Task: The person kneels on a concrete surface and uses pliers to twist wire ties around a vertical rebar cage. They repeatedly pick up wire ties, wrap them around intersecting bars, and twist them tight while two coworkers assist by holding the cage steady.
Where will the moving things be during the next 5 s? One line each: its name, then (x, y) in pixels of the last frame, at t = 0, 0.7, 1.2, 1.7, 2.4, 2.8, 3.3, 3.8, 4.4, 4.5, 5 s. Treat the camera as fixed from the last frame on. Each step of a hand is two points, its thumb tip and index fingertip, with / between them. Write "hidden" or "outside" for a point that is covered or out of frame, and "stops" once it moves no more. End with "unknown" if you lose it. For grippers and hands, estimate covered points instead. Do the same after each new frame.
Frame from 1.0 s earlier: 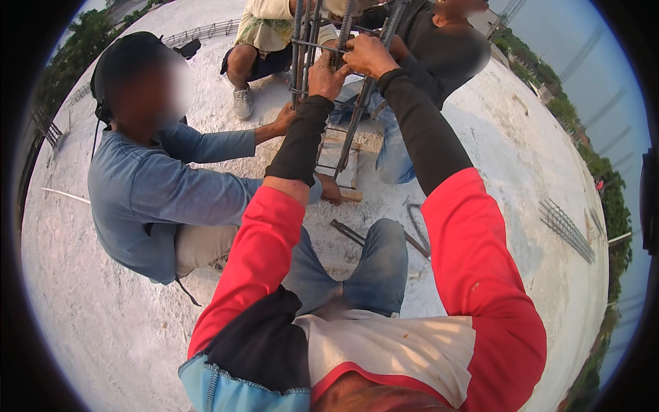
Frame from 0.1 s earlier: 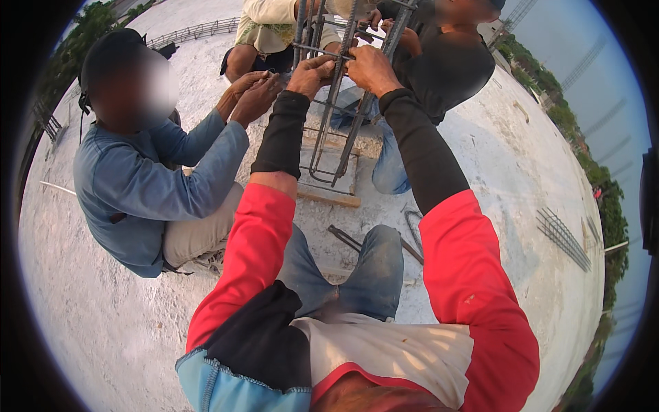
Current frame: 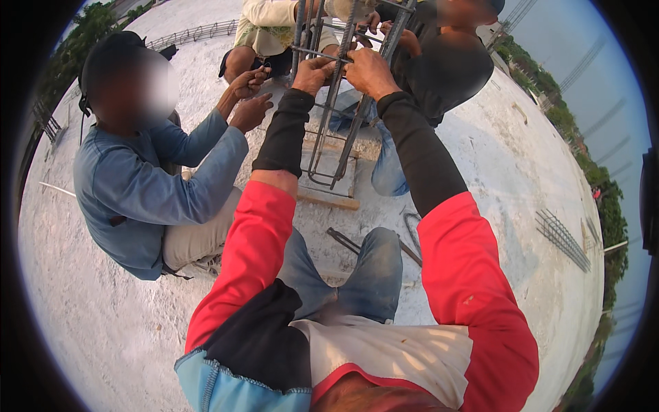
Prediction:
thin wire tie: (341, 61) (339, 61) (340, 59) (336, 63) (321, 78) hidden hidden hidden hidden hidden hidden
left hand: (335, 63)/(338, 63) (332, 62)/(335, 68) (334, 64)/(335, 65) (327, 61)/(326, 63) (322, 63)/(314, 60) (312, 69)/(315, 60) (315, 61)/(319, 65) (318, 62)/(321, 66) (317, 68)/(317, 61) (319, 68)/(319, 61) (316, 65)/(312, 59)
right hand: (348, 67)/(349, 63) (347, 65)/(349, 60) (353, 55)/(356, 62) (335, 69)/(334, 70) (321, 74)/(310, 82) (333, 158)/(327, 167) (377, 218)/(370, 220) (368, 220)/(362, 223) (360, 223)/(357, 223) stops

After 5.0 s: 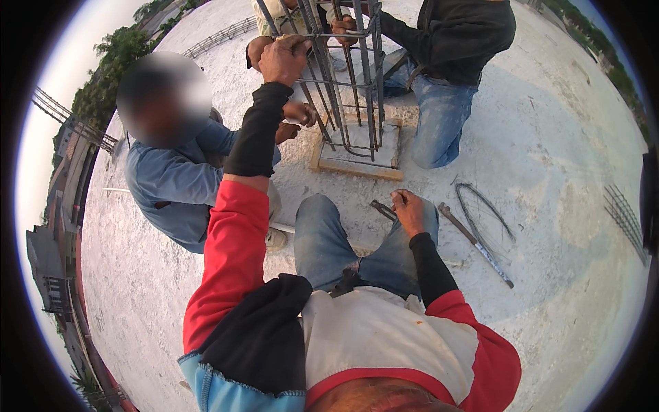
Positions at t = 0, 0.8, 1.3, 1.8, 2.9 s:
left hand: (308, 43)/(304, 39) (304, 56)/(311, 46) (302, 40)/(303, 44) (307, 38)/(299, 38) (295, 175)/(295, 173)
right hand: (394, 194)/(393, 194) (389, 195)/(390, 193) (390, 198)/(391, 197) (385, 197)/(387, 196) (409, 222)/(413, 214)

